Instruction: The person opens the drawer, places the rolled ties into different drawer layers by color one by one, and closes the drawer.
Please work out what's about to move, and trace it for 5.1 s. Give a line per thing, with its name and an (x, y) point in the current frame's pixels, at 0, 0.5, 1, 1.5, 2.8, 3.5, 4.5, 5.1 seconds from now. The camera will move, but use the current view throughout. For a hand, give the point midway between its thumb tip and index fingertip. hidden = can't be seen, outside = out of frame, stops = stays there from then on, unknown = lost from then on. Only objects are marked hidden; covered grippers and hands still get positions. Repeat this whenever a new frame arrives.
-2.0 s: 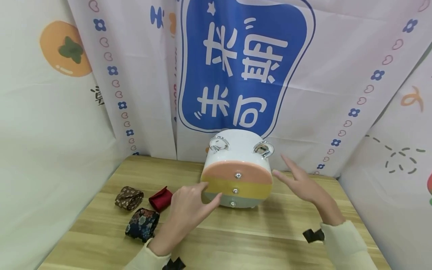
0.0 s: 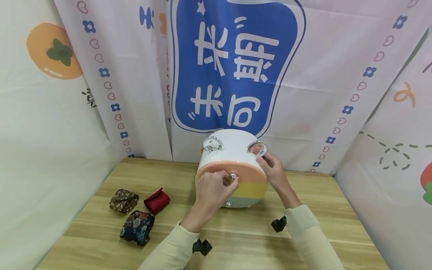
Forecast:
peach-pink drawer with silver knob: (232, 174) (232, 174) (232, 176) (232, 178) (232, 184) (232, 188) stops
left hand: (228, 182) (228, 182) (227, 183) (227, 185) (226, 199) (226, 207) (220, 220) (177, 208)

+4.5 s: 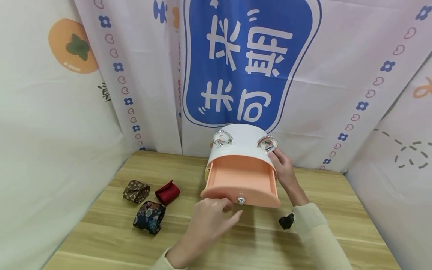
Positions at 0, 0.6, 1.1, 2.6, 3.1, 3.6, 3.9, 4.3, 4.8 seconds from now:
rolled red tie: (167, 193) (167, 193) (167, 193) (170, 192) (169, 188) (171, 182) (174, 180) (180, 177) (186, 165)
left hand: (229, 213) (187, 200) (164, 190) (161, 198) (161, 192) (162, 186) (165, 186) (172, 181) (177, 171)

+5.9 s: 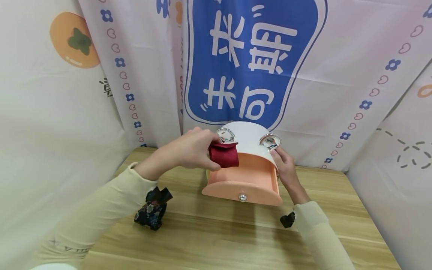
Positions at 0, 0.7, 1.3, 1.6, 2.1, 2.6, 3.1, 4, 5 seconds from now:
rolled red tie: (224, 154) (240, 165) (244, 170) (244, 171) (244, 171) (245, 172) (241, 170) stops
left hand: (214, 160) (229, 170) (233, 174) (233, 175) (235, 176) (233, 175) (223, 163) (223, 197) (233, 209)

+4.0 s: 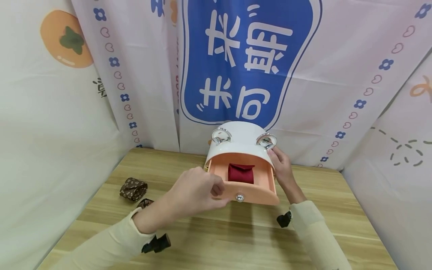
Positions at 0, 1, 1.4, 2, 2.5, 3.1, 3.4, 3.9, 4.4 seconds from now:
peach-pink drawer with silver knob: (240, 186) (240, 186) (239, 185) (239, 181) (239, 177) (240, 171) (240, 169) (241, 166) (242, 165)
left hand: (220, 198) (231, 209) (233, 205) (233, 197) (230, 192) (231, 183) (232, 180) (232, 175) (233, 174)

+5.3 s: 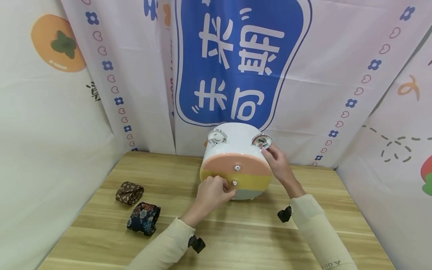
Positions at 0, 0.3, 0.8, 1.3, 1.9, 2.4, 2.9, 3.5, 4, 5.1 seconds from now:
yellow drawer with silver knob: (237, 181) (237, 181) (238, 181) (237, 181) (237, 183) (237, 185) (237, 188) (237, 192) (237, 195) (237, 199)
left hand: (227, 192) (229, 192) (230, 189) (229, 190) (229, 193) (228, 196) (229, 202) (228, 209) (228, 215) (228, 224)

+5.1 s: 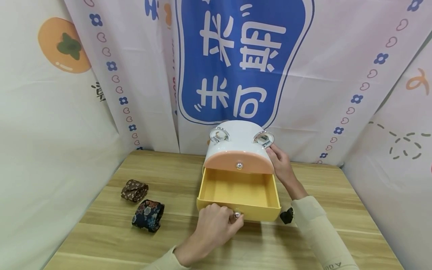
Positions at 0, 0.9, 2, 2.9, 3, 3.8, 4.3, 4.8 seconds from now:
rolled brown patterned tie: (135, 191) (135, 191) (135, 191) (135, 189) (135, 190) (133, 190) (130, 185) (131, 177)
left hand: (230, 222) (205, 228) (133, 182) (128, 190) (128, 191) (127, 191) (125, 186) (125, 175)

